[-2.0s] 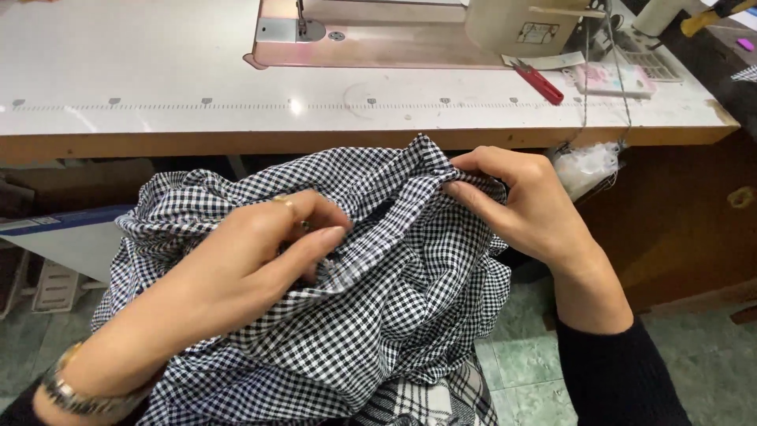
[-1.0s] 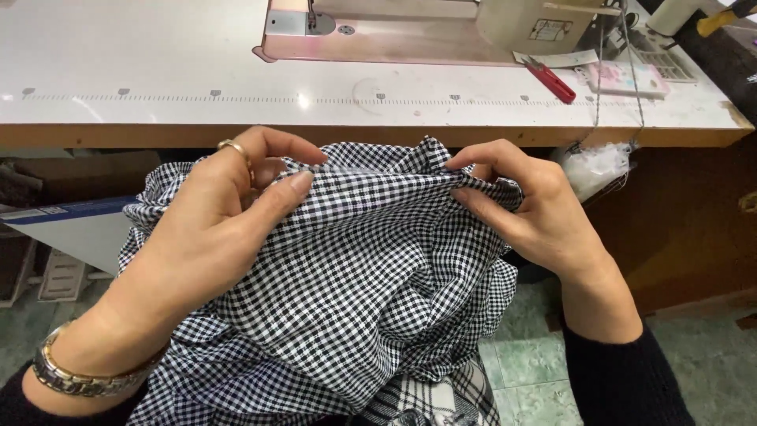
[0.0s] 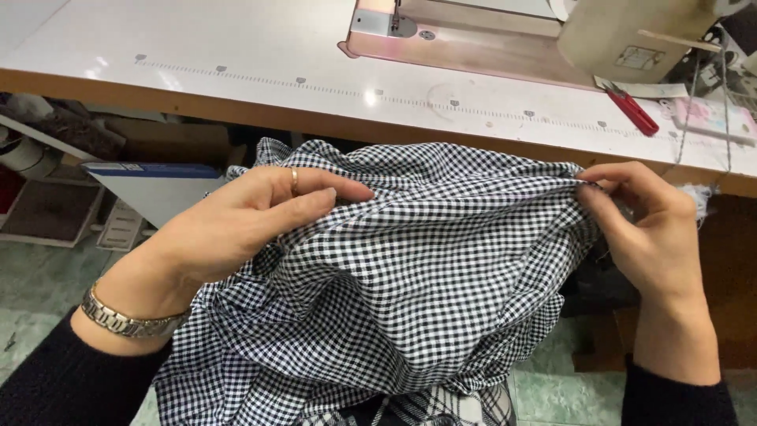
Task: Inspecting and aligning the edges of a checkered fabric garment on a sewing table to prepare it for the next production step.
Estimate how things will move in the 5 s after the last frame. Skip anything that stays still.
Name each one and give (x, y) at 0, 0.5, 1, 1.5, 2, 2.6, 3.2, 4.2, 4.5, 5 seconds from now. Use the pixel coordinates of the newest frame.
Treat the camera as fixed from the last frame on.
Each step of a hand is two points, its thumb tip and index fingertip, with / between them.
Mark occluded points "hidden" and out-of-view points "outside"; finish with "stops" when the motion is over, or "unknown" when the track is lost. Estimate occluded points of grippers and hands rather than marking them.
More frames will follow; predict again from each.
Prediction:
left hand: (338, 210)/(371, 200) (300, 157)/(301, 178) (321, 216)/(323, 163) (321, 217)/(327, 169) (385, 192)/(384, 155) (390, 197)/(386, 174) (387, 205)/(382, 191) (391, 196)/(367, 210) stops
right hand: (579, 191)/(578, 180) (578, 204)/(579, 187) (570, 208)/(569, 193) (559, 215)/(556, 199) (563, 213)/(559, 196) (564, 211)/(559, 196) (563, 212)/(558, 195) (587, 210)/(578, 193) (583, 217)/(574, 204) (578, 216)/(570, 211)

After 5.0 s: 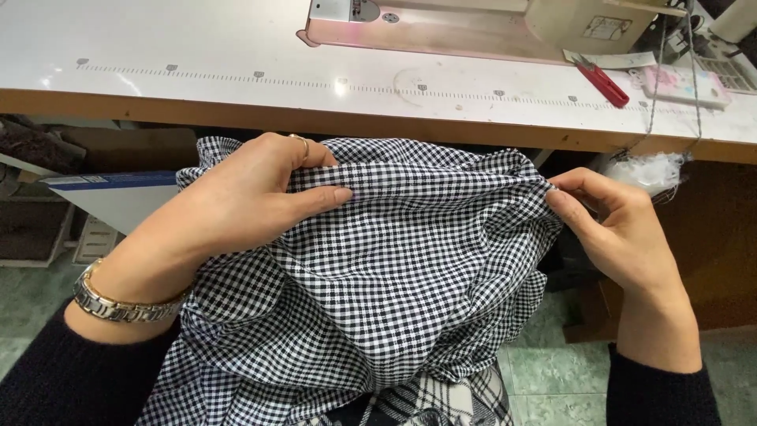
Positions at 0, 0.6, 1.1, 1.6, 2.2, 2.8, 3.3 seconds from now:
black-and-white checkered garment: (361, 272) (360, 273) (359, 273) (359, 274) (360, 275) (363, 268) (395, 239)
left hand: (351, 192)/(329, 210) (351, 193)/(329, 209) (350, 193)/(325, 211) (349, 194)/(325, 210) (350, 196)/(328, 212) (351, 198)/(336, 200) (344, 212)/(340, 218)
right hand: (548, 197)/(541, 192) (548, 197)/(541, 194) (545, 198)/(543, 198) (544, 198)/(545, 200) (544, 199)/(545, 201) (545, 192)/(553, 172) (551, 177)/(549, 164)

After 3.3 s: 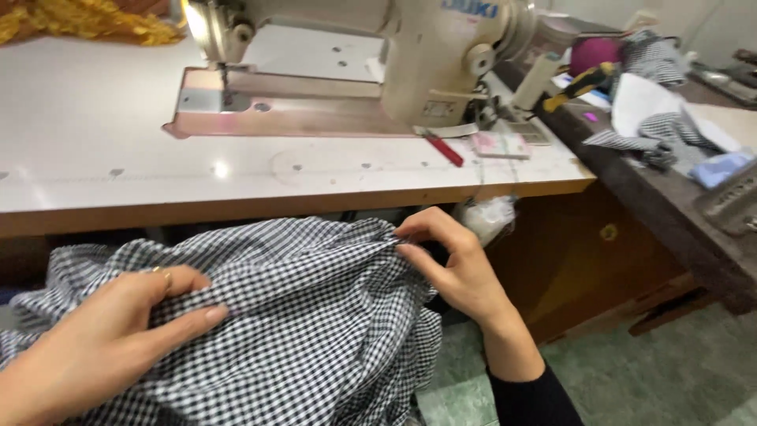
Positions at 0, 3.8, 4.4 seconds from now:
black-and-white checkered garment: (272, 331) outside outside
long checkered fabric panel: hidden (270, 232) (317, 257)
right hand: (406, 243)/(403, 232) (423, 137)/(411, 119) (395, 160)/(365, 145)

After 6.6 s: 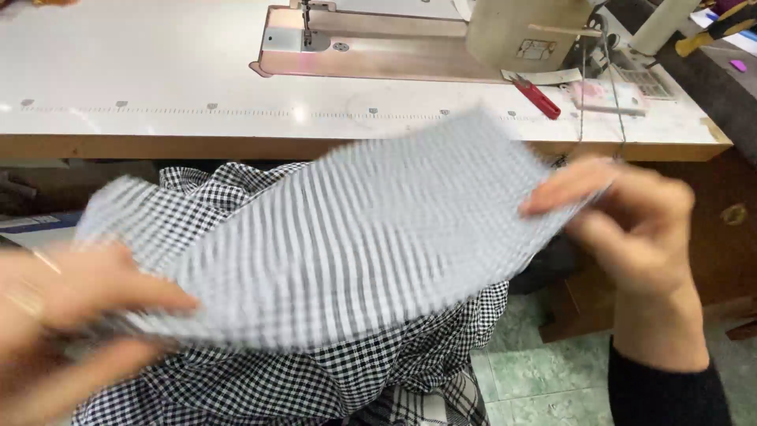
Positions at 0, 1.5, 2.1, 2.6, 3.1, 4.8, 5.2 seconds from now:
long checkered fabric panel: (343, 243) (317, 260) (329, 260) (278, 195) outside (340, 167) (323, 273)
left hand: (118, 325)/(145, 281) (132, 184)/(134, 183) (175, 246)/(180, 216) (46, 298)/(55, 288) outside (42, 248)/(69, 213) (151, 368)/(226, 310)
right hand: (570, 202)/(544, 194) (518, 177)/(502, 162) (503, 160)/(505, 168) unknown

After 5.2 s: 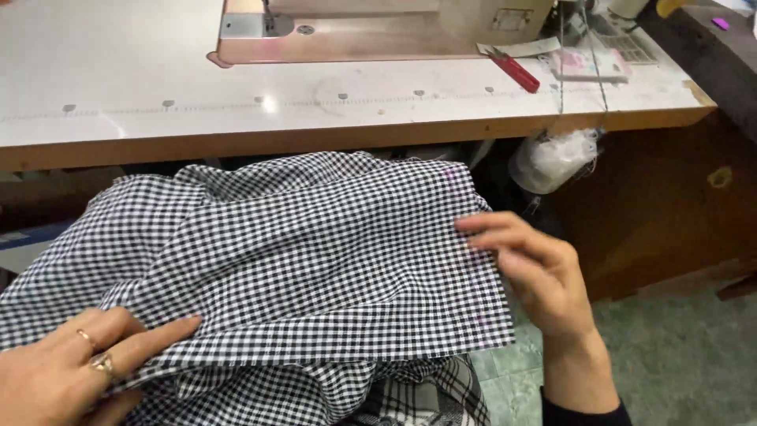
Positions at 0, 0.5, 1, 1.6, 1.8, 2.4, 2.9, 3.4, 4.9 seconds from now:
long checkered fabric panel: (284, 266) (282, 271) (288, 292) (264, 276) (259, 275) (237, 264) (231, 275) (203, 289) (202, 325)
left hand: (116, 379)/(190, 313) (147, 391)/(167, 300) (415, 234)/(390, 191) (427, 289)/(412, 272) (429, 246)/(405, 267) (434, 253)/(426, 199) (423, 251)/(402, 247) (379, 280)/(365, 279) (387, 269)/(381, 280)
right hand: (498, 256)/(468, 252) (462, 227)/(464, 215) (435, 272)/(443, 274) (444, 261)/(450, 253) (447, 269)/(453, 260) (458, 263)/(465, 253) (466, 257)/(462, 254) (420, 283)/(431, 283) (408, 305)/(416, 293)

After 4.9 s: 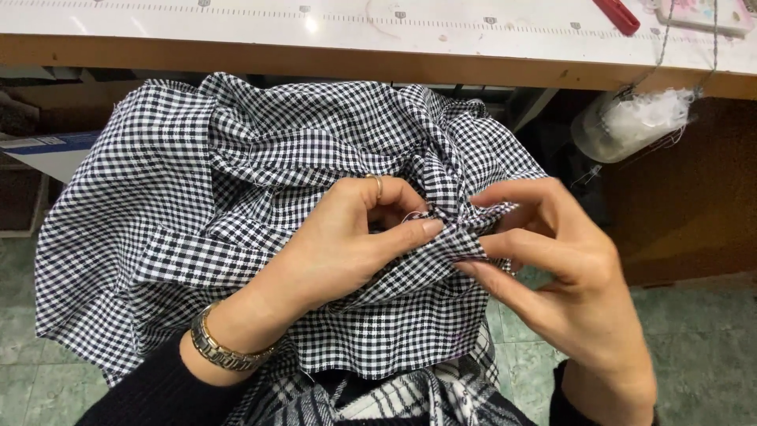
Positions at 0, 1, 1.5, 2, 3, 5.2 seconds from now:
long checkered fabric panel: (231, 254) (236, 254) (234, 256) (238, 256) (273, 227) (338, 150)
left hand: (443, 223)/(432, 234) (434, 232)/(432, 232) (431, 220)/(440, 217) (452, 239)/(433, 220) (243, 278)/(244, 258) outside
right hand: (462, 267)/(475, 255) (472, 273)/(481, 253) (469, 221)/(481, 236) (466, 212)/(480, 232) (502, 200)/(511, 204) (449, 90)/(447, 89)

